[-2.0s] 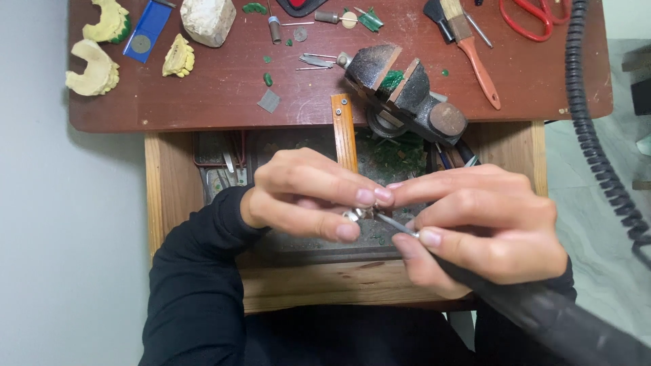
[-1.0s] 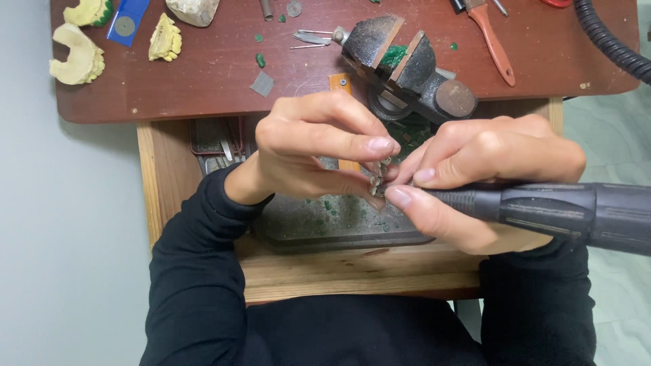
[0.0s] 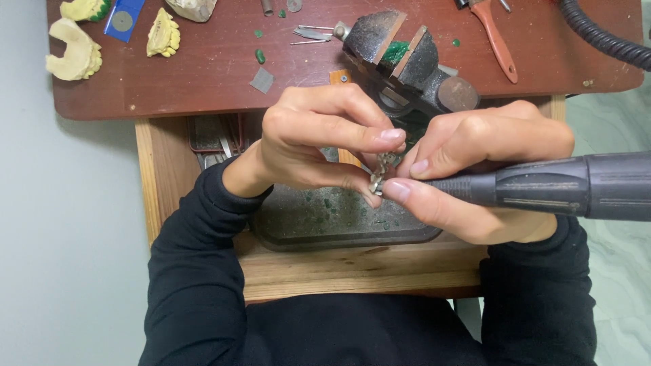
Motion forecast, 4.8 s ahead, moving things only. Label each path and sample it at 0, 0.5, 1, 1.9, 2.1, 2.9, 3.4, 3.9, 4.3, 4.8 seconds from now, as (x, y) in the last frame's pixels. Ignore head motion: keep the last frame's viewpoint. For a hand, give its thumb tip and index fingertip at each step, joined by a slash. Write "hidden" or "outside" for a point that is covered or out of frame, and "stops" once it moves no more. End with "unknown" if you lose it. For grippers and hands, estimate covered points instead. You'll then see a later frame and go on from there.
black rotary tool with coiled cord: (541, 186) (543, 186) (540, 192) (545, 192) (540, 195) (541, 206) (541, 204) (538, 202) (549, 204) (543, 204)
left hand: (380, 197)/(393, 136) (380, 198)/(393, 138) (380, 198)/(394, 137) (378, 198)/(391, 140) (379, 200)/(395, 142) (381, 200)/(395, 146) (382, 200)/(397, 149) (383, 200)/(395, 150) (382, 200)/(391, 152) (383, 200)/(394, 143)

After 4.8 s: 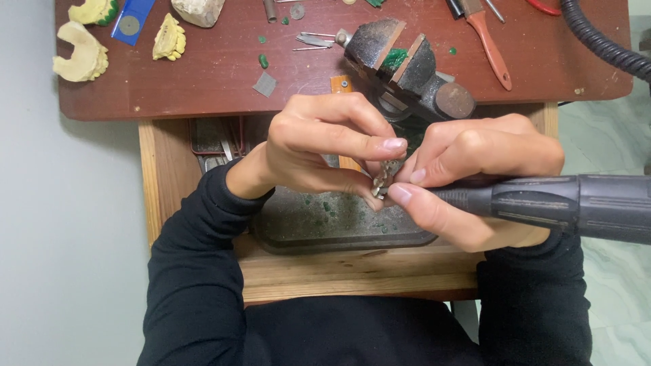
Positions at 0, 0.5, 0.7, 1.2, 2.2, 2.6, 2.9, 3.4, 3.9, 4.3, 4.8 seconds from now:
silver metal dental grill: (386, 177) (388, 172) (386, 173) (383, 175) (391, 162) (392, 169) (388, 175) (389, 177) stops
black rotary tool with coiled cord: (536, 202) (539, 208) (539, 208) (547, 212) (578, 210) (562, 255) (517, 307) (510, 306) (505, 296) (513, 300) (515, 299)
left hand: (383, 200)/(394, 144) (383, 195)/(395, 136) (382, 197)/(397, 137) (379, 194)/(391, 140) (381, 199)/(390, 121) (391, 198)/(380, 142) (396, 196)/(371, 173) (398, 197)/(374, 175) (391, 193)/(380, 170) (393, 194)/(382, 172) (398, 193)/(381, 170)
right hand: (388, 188)/(423, 188) (390, 184)/(427, 186) (390, 188)/(428, 191) (395, 195)/(436, 195) (450, 177)/(489, 180) (425, 195)/(473, 192) (401, 213)/(439, 216) (390, 216)/(437, 217) (378, 217)/(428, 209) (383, 219)/(431, 211) (384, 224)/(430, 213)

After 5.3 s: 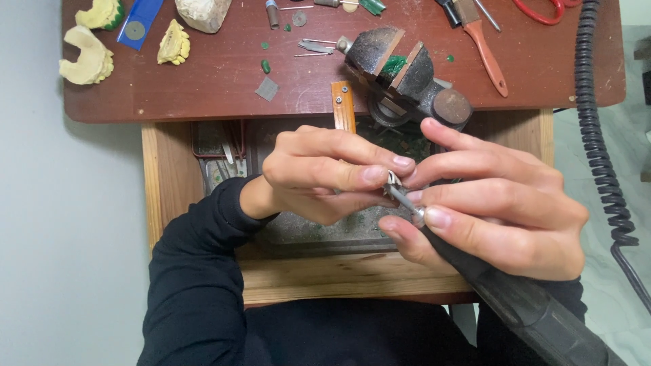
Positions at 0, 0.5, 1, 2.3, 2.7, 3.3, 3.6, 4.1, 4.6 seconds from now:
silver metal dental grill: (393, 182) (393, 182) (393, 181) (393, 189) (391, 188) (387, 170) (379, 137) (381, 149) (372, 166)
black rotary tool with coiled cord: (513, 299) (513, 298) (513, 296) (511, 304) (512, 304) (562, 276) (560, 276) (564, 248) (556, 249)
left hand: (395, 192)/(384, 176) (393, 191)/(384, 175) (393, 188)/(386, 171) (396, 196)/(385, 181) (394, 197)/(385, 176) (392, 195)/(369, 147) (389, 167)/(352, 117) (370, 187)/(361, 176) (379, 193)/(362, 186)
right hand: (386, 226)/(431, 216) (386, 223)/(432, 214) (383, 218)/(432, 210) (383, 230)/(429, 219) (382, 227)/(429, 215) (431, 228)/(480, 208) (416, 216)/(471, 200) (425, 212)/(477, 187) (421, 216)/(453, 204)

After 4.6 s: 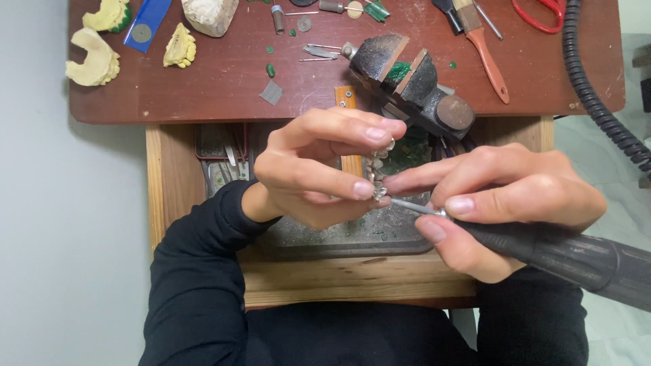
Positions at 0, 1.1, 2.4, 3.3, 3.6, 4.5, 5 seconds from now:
silver metal dental grill: (376, 171) (378, 204) (378, 203) (373, 208) (371, 206) (375, 204) (383, 202)
black rotary tool with coiled cord: (559, 255) (553, 263) (550, 246) (551, 253) (550, 255) (553, 234) (555, 231)
left hand: (383, 197)/(367, 190) (388, 218)/(375, 214) (386, 216)/(372, 210) (382, 222)/(368, 215) (383, 220)/(361, 210) (384, 217)/(368, 209) (390, 209)/(373, 200)

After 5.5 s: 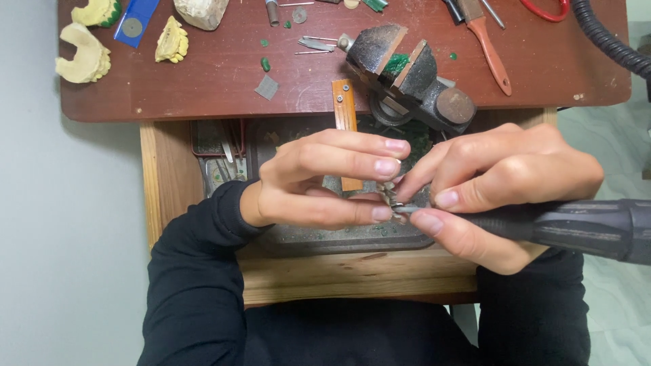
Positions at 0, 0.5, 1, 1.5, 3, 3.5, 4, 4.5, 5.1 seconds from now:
silver metal dental grill: (391, 197) (396, 186) (395, 174) (393, 176) (393, 176) (392, 178) (388, 175) stops
black rotary tool with coiled cord: (565, 226) (571, 204) (565, 185) (556, 191) (555, 194) (555, 197) (576, 178) (560, 181) (560, 182)
left hand: (392, 207)/(388, 207) (395, 209)/(393, 203) (388, 200)/(390, 186) (391, 197)/(385, 188) (385, 199)/(388, 186) (385, 201)/(386, 187) (385, 207)/(381, 187) (384, 194)/(380, 185) (377, 186)/(379, 187)
right hand: (417, 216)/(452, 208) (423, 205)/(451, 201) (418, 192)/(450, 188) (406, 199)/(437, 192) (407, 197)/(434, 190) (409, 200)/(435, 193) (431, 193)/(456, 179) (410, 196)/(444, 186) (410, 194)/(442, 184)

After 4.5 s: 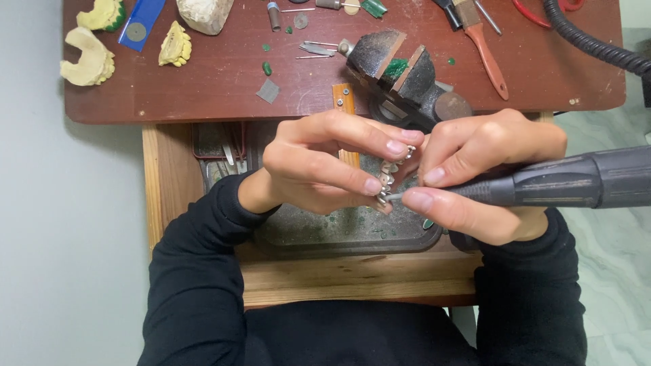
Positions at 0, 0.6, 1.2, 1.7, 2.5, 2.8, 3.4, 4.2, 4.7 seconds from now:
silver metal dental grill: (389, 174) (388, 174) (389, 173) (388, 175) (387, 176) (386, 176) (369, 171) (373, 196) (374, 196)
black rotary tool with coiled cord: (554, 182) (555, 183) (553, 184) (553, 184) (554, 186) (556, 181) (567, 201) (547, 241) (546, 236)
left hand: (383, 195)/(379, 186) (377, 187)/(378, 188) (380, 192)/(379, 186) (382, 197)/(379, 188) (384, 203)/(379, 188) (386, 206)/(375, 188) (381, 195)/(358, 194) (371, 202)/(355, 212) (372, 201)/(357, 210)
right hand: (409, 197)/(442, 187) (409, 195)/(441, 186) (408, 191)/(441, 184) (408, 193)/(442, 186) (407, 195)/(442, 189) (409, 195)/(440, 188) (435, 198)/(456, 189) (411, 211)/(437, 204) (407, 209)/(432, 203)

